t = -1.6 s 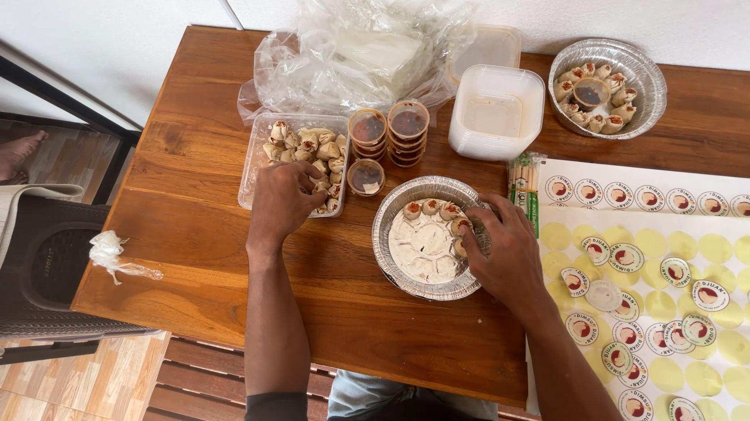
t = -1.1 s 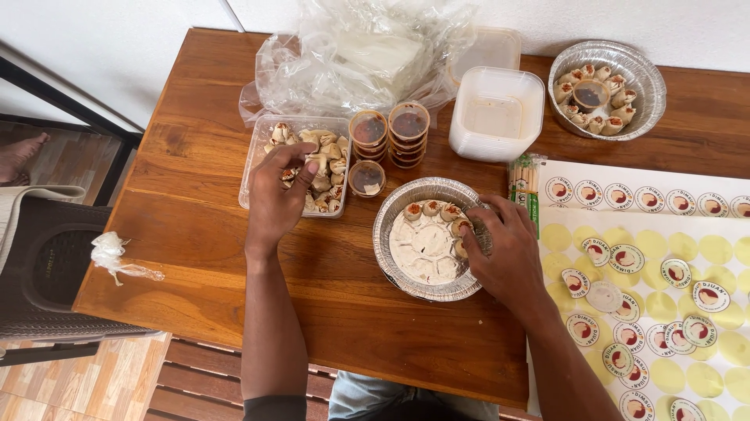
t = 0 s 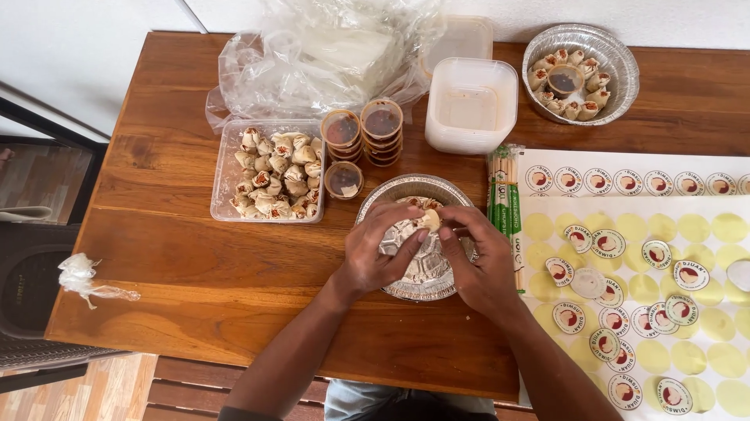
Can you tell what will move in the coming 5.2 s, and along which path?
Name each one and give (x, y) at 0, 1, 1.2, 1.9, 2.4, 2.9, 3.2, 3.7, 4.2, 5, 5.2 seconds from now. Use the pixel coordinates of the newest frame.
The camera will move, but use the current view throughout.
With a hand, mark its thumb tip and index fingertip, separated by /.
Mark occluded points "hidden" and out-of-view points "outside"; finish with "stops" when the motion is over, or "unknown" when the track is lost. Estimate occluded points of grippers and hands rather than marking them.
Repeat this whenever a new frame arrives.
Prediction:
dumpling with red topping: (430, 220) (470, 277) (477, 277) (433, 223) (436, 225) (438, 227) (438, 228) (437, 230) (436, 227) (442, 232) (446, 235)
left hand: (425, 229)/(421, 211) (479, 287)/(473, 262) (480, 281)/(481, 257) (438, 233)/(429, 214) (441, 235)/(435, 217) (446, 236)/(440, 222) (444, 236)/(438, 221) (446, 237)/(441, 224) (443, 236)/(437, 222) (432, 238)/(432, 216) (423, 220)/(420, 207)
right hand: (444, 228)/(438, 210) (451, 221)/(444, 208) (451, 224)/(445, 209) (445, 242)/(454, 221) (445, 235)/(452, 222) (447, 235)/(452, 223) (449, 237)/(453, 222) (449, 234)/(454, 220) (446, 233)/(450, 228) (444, 243)/(451, 209) (453, 242)/(449, 217)

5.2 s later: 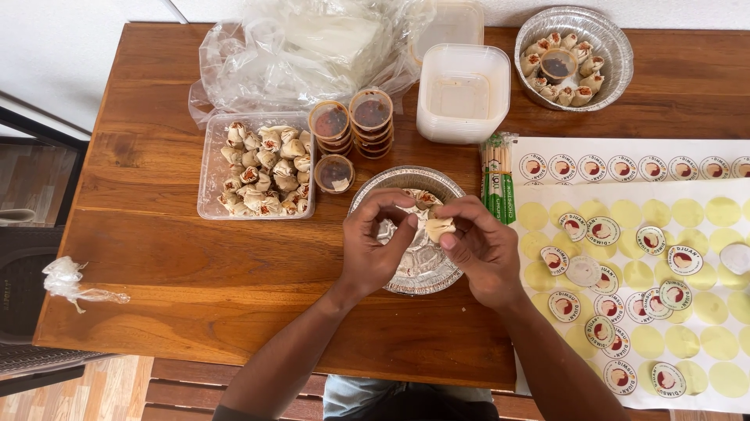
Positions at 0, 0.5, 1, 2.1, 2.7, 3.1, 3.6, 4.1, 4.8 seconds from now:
dumpling with red topping: (439, 229) (394, 262) (401, 263) (397, 277) (393, 277) (395, 274) stops
left hand: (415, 215)/(413, 202) (400, 211)/(403, 199) (393, 217)/(409, 202) (413, 226)/(435, 216) (419, 227)/(437, 217) (415, 223)/(431, 215) stops
right hand: (447, 236)/(442, 211) (394, 273)/(393, 261) (395, 271)/(395, 247) (388, 283)/(381, 272) (387, 284)/(379, 270) (385, 281)/(382, 256) (381, 286)/(381, 264) (387, 282)/(385, 258) (384, 282)/(383, 267)

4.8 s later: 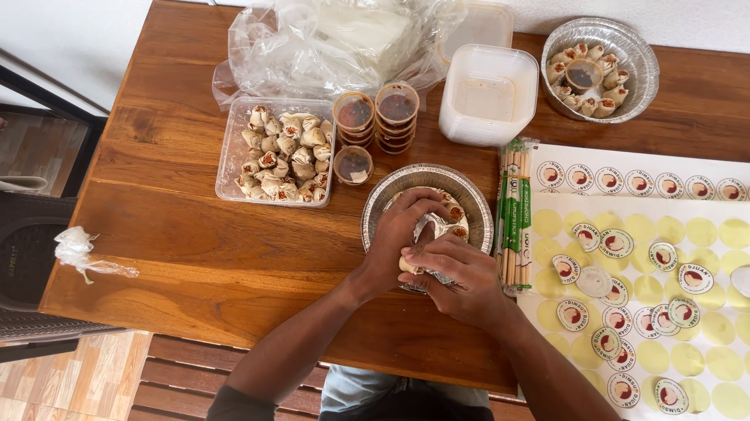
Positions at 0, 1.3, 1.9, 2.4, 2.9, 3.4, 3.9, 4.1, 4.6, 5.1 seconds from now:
dumpling with red topping: (410, 264) (417, 280) (410, 275) (410, 274) (408, 274) (407, 274) (412, 270) stops
left hand: (432, 221)/(448, 214) (442, 225)/(451, 220) (442, 228)/(451, 222) (442, 229)/(451, 223) (442, 229)/(450, 222) (443, 230)/(449, 221) (444, 230)/(450, 222) (448, 234)/(452, 221) stops
right hand: (399, 275)/(401, 259) (414, 278)/(400, 271) (407, 286)/(406, 265) (409, 283)/(407, 266) (406, 284)/(404, 271) (405, 280)/(404, 265) (403, 279)/(409, 264) (401, 284)/(405, 259) (401, 281)/(404, 263) (409, 278)/(406, 259)

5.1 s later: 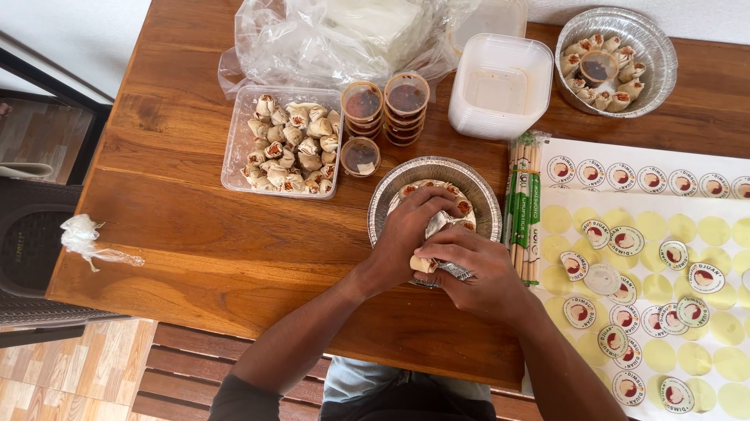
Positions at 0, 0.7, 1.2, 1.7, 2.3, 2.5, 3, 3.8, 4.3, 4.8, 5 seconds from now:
right hand: (417, 271)/(414, 252) (410, 280)/(416, 249) (413, 282)/(410, 258) (412, 280)/(411, 260) (409, 277)/(412, 260) (410, 279)/(409, 259) (412, 277)/(412, 264) (414, 280)/(402, 276) (413, 275)/(406, 262) (423, 255)/(427, 234) (430, 250)/(435, 231)

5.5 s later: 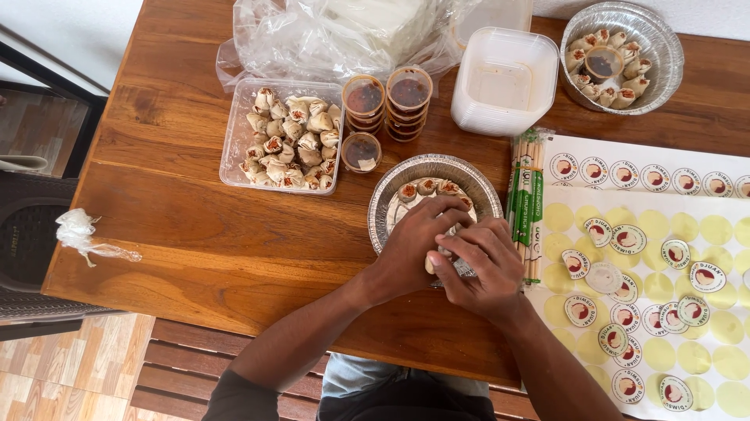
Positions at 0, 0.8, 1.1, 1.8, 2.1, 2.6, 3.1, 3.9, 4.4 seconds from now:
dumpling with red topping: (434, 263) (453, 250) (463, 226) (438, 183) (447, 189) (464, 216) (467, 221) (467, 213) (463, 213)
left hand: (460, 249)/(473, 226) (450, 205)/(450, 196) (451, 195)/(467, 201) (421, 180)/(432, 161) (435, 188)/(438, 174) (459, 207)/(467, 195) (462, 211)/(466, 202) (463, 215)/(464, 194) (462, 212)/(464, 193)
right hand: (431, 249)/(436, 238) (439, 253)/(447, 244) (443, 233)/(469, 210) (468, 217)/(473, 202) (466, 217)/(465, 202) (461, 222)/(470, 206) (461, 223)/(464, 204) stops

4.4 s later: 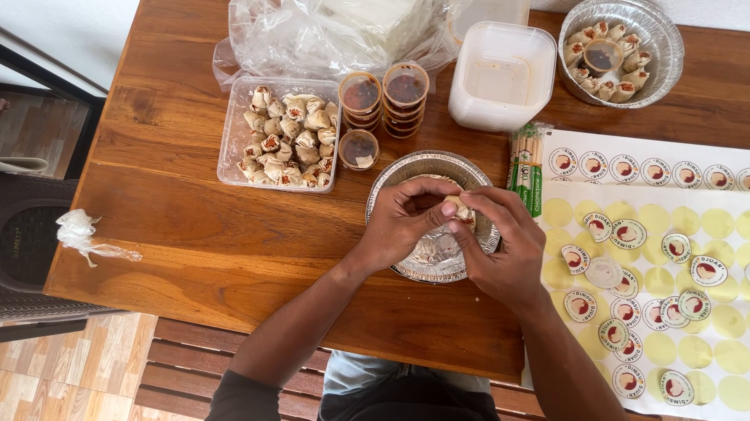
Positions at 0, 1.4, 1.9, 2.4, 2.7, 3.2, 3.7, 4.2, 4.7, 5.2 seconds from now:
dumpling with red topping: (459, 208) (439, 225) (438, 233) (464, 218) (472, 211) (466, 201) stops
left hand: (459, 207)/(461, 188) (438, 191)/(440, 167) (450, 199)/(455, 174) (437, 194)/(449, 181) (470, 217)/(469, 199) (461, 212)/(455, 193) (460, 212)/(456, 190) (461, 214)/(457, 192) stops
right hand: (453, 216)/(463, 195) (438, 232)/(442, 217) (440, 238)/(433, 229) (469, 220)/(464, 205) (473, 210)/(471, 201) (462, 218)/(477, 196) (463, 218)/(475, 201) (473, 211)/(474, 201) stops

